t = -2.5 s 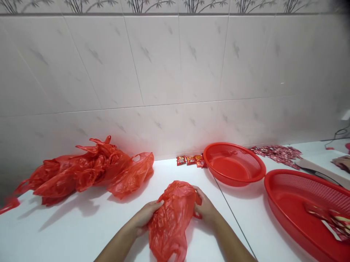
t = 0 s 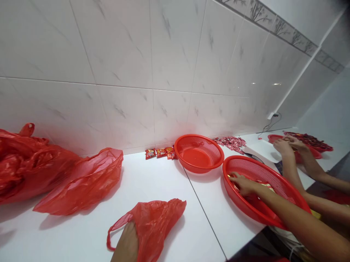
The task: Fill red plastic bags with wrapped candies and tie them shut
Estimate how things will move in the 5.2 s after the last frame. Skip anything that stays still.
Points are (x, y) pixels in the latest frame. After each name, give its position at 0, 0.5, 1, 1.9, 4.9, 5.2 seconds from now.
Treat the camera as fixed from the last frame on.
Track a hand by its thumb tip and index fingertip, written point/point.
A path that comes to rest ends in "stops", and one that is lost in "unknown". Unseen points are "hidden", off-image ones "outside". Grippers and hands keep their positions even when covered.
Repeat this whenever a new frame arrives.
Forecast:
red plastic bag: hidden hidden (164, 219) (170, 207) (144, 220) (149, 218)
handful of red wrapped candies: (238, 182) (239, 190) (240, 214) (185, 170) (152, 217) (152, 217)

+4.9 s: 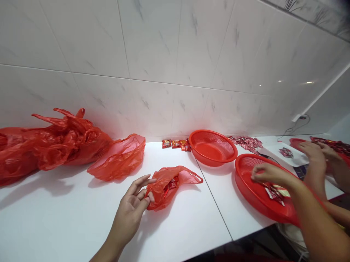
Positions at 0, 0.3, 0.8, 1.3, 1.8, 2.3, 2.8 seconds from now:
red plastic bag: (167, 186) (171, 186) (161, 185) (185, 205) (163, 251) (163, 223) (160, 227)
handful of red wrapped candies: (172, 185) (172, 185) (165, 181) hidden hidden hidden hidden
left hand: (151, 193)/(149, 177) (158, 189)/(155, 173) (139, 188)/(137, 175) (120, 179)/(114, 182) (183, 207)/(187, 199) (163, 199)/(165, 195) (163, 206)/(168, 193)

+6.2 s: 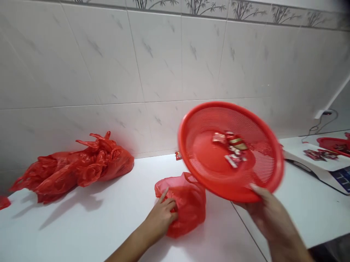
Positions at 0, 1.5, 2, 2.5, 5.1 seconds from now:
red plastic bag: (183, 204) (174, 203) (175, 203) (172, 205) (161, 151)
large red plastic basket: (231, 151) hidden hidden (290, 191) (290, 191)
small heap of wrapped candies: (232, 148) (169, 204) (169, 204) (169, 204) hidden
left hand: (175, 214)/(175, 224) (153, 220)/(160, 207) (157, 200)/(161, 195) (142, 212)/(155, 196) (167, 170)/(165, 154)

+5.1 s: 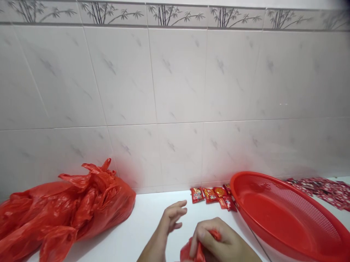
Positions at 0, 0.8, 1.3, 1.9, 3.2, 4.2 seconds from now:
red plastic bag: (196, 251) outside outside outside outside outside
left hand: outside/(189, 211) (198, 238)/(201, 224) (180, 227)/(175, 228) outside outside unknown
right hand: (195, 227)/(192, 257) (192, 236)/(192, 228) (213, 214)/(217, 233) outside outside outside

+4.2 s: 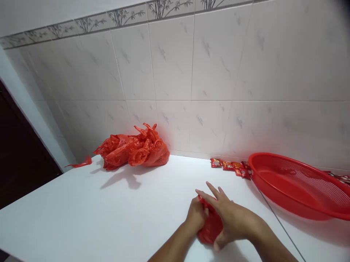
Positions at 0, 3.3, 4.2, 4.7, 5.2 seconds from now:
red plastic bag: hidden hidden (222, 207) (222, 211) (226, 220)
right hand: (221, 255)/(200, 192) (229, 213)/(223, 204) (230, 207)/(225, 186) (232, 223)/(225, 186) (240, 214)/(236, 181)

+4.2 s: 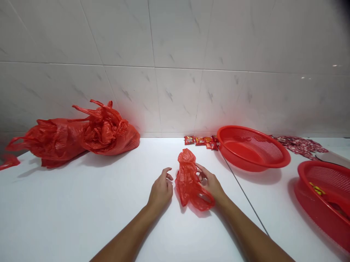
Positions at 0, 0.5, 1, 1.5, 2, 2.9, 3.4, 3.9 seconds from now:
red plastic bag: (190, 183) (188, 188) (192, 195) (179, 184) (185, 174) (182, 182) (178, 171) (181, 172)
left hand: (171, 182)/(173, 169) (178, 193)/(186, 173) (171, 190)/(172, 198) (169, 183)/(162, 160) (191, 202)/(198, 205) (173, 179)/(168, 187) unknown
right hand: (196, 182)/(192, 164) (197, 196)/(191, 164) (204, 186)/(202, 158) (174, 205)/(172, 182) (193, 184)/(193, 189) (201, 181)/(195, 171) (213, 170)/(204, 171) (201, 182)/(198, 187)

